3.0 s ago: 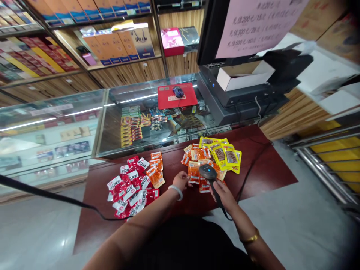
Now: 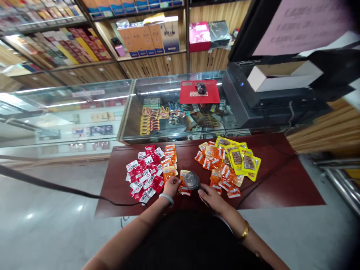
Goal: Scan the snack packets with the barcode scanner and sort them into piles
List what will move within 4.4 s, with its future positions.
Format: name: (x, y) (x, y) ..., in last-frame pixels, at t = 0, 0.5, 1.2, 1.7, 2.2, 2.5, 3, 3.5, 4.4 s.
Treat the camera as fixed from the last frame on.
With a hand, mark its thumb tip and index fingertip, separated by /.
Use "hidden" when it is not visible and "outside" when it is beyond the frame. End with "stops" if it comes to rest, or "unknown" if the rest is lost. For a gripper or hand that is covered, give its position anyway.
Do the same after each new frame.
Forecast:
black handheld barcode scanner: (193, 182) (188, 186) (222, 183) (220, 181) (192, 171) (186, 167) (193, 162) (218, 162) (190, 166)
orange snack packet: (185, 182) (169, 183) (169, 187) stops
orange snack packet: hidden hidden (214, 185) (209, 185) (187, 175) (180, 163) (174, 151) (180, 150) (180, 150)
orange snack packet: hidden hidden hidden hidden hidden hidden hidden (212, 151) (181, 161)
left hand: (182, 180)/(179, 183) (163, 183)/(160, 184) (211, 184)/(210, 186) (205, 183)/(206, 180) (185, 175)/(183, 173) (178, 166)/(176, 163) (171, 153)/(168, 152) (209, 151)/(212, 146) (179, 156)/(179, 159)
right hand: (198, 190)/(195, 187) (193, 194)/(190, 189) (227, 190)/(224, 196) (224, 188)/(222, 193) (196, 177)/(195, 181) (190, 173)/(191, 177) (196, 167)/(196, 172) (221, 168)/(218, 174) (194, 172)/(193, 176)

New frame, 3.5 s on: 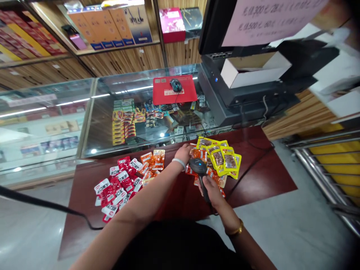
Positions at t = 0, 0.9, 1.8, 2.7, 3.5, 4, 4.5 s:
black handheld barcode scanner: (199, 170) (170, 179) (192, 181) (168, 186) (195, 190) (197, 189) (180, 188)
orange snack packet: (194, 155) (162, 172) (155, 165) hidden hidden hidden hidden
orange snack packet: hidden hidden (184, 162) (158, 180) (158, 176) (158, 176) hidden
orange snack packet: hidden hidden hidden hidden (193, 161) (192, 163) (167, 175)
left hand: (191, 156)/(194, 149) (159, 166)/(160, 169) (184, 162)/(181, 161) (153, 166)/(153, 166) (196, 170)/(190, 163) (192, 168)/(188, 161) (163, 178)/(163, 171)
right hand: (203, 177)/(201, 183) (173, 187)/(173, 189) (195, 189)/(196, 194) (172, 193)/(172, 193) (199, 198)/(196, 197) (201, 197)/(199, 198) (185, 196)/(183, 196)

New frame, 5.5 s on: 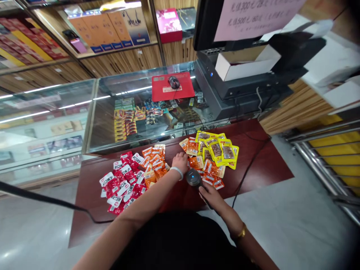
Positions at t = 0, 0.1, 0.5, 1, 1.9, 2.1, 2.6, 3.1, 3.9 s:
black handheld barcode scanner: (195, 179) (194, 179) (190, 176) (173, 182) (194, 189) (207, 185) (217, 184) (191, 187) (185, 189)
orange snack packet: (195, 162) (196, 162) (179, 172) (166, 188) (168, 181) stops
orange snack packet: hidden hidden (198, 166) (198, 166) (198, 166) (198, 166) (202, 165) (176, 183) (151, 182)
left hand: (189, 167)/(188, 157) (190, 168)/(188, 158) (178, 178)/(174, 171) (165, 189)/(164, 186) (183, 185)/(184, 183) (198, 177)/(199, 174) (204, 166)/(202, 168) (167, 183)/(166, 184) (146, 183)/(144, 183)

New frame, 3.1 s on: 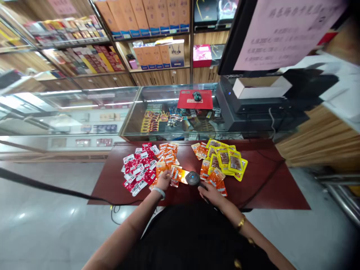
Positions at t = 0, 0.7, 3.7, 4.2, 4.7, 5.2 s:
black handheld barcode scanner: (195, 180) (189, 183) (215, 180) (201, 173) (176, 163) (180, 161)
orange snack packet: (182, 175) (161, 170) hidden hidden hidden hidden
orange snack packet: hidden (215, 178) (208, 174) (193, 172) (168, 164) (167, 154)
left hand: (174, 173)/(173, 175) (157, 170)/(156, 170) (208, 172)/(206, 171) (192, 174)/(192, 175) (167, 161)/(166, 164) (168, 154)/(165, 153)
right hand: (198, 187)/(197, 188) (192, 191)/(191, 187) (217, 186)/(217, 194) (203, 179)/(201, 181) (178, 169)/(177, 167) (182, 167)/(181, 166)

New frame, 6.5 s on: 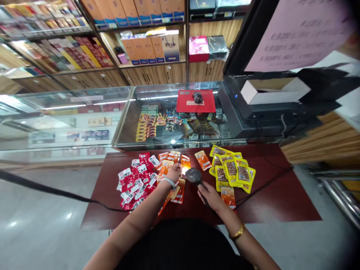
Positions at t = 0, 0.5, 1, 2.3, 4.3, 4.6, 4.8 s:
black handheld barcode scanner: (195, 178) (187, 183) (196, 180) (187, 184) (225, 200) (209, 193) (186, 197)
orange snack packet: (185, 164) (164, 170) hidden hidden hidden hidden hidden
orange snack packet: (202, 160) (202, 160) (202, 160) (185, 172) hidden hidden hidden
orange snack packet: (228, 197) (228, 197) (228, 197) (228, 197) (210, 197) (185, 192) (174, 194)
left hand: (184, 169)/(182, 169) (162, 172)/(160, 176) (177, 164)/(175, 160) (177, 173)/(175, 176) (211, 200)/(209, 195) (188, 195)/(181, 193) (179, 195)/(173, 194)
right hand: (198, 185)/(199, 190) (190, 192)/(189, 193) (199, 188)/(200, 193) (190, 193)/(189, 193) (232, 211)/(227, 211) (214, 203)/(211, 204) (192, 208)/(189, 202)

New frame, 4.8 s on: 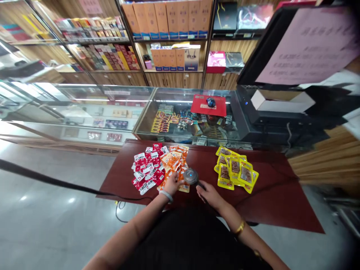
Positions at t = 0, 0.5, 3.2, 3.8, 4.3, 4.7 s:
black handheld barcode scanner: (192, 178) (175, 182) (213, 161) (220, 165) (228, 170) (221, 166)
orange snack packet: (181, 178) (166, 177) hidden hidden hidden hidden
yellow snack packet: (226, 175) (226, 175) hidden (199, 151) stops
yellow snack packet: hidden hidden (223, 162) (223, 162) (214, 162) (207, 162)
left hand: (185, 180)/(180, 179) (167, 171)/(165, 171) unknown
right hand: (197, 186)/(195, 185) (178, 190)/(178, 189) (216, 166)/(216, 173) (223, 170)/(222, 177) (230, 176)/(229, 182) (223, 171)/(221, 176)

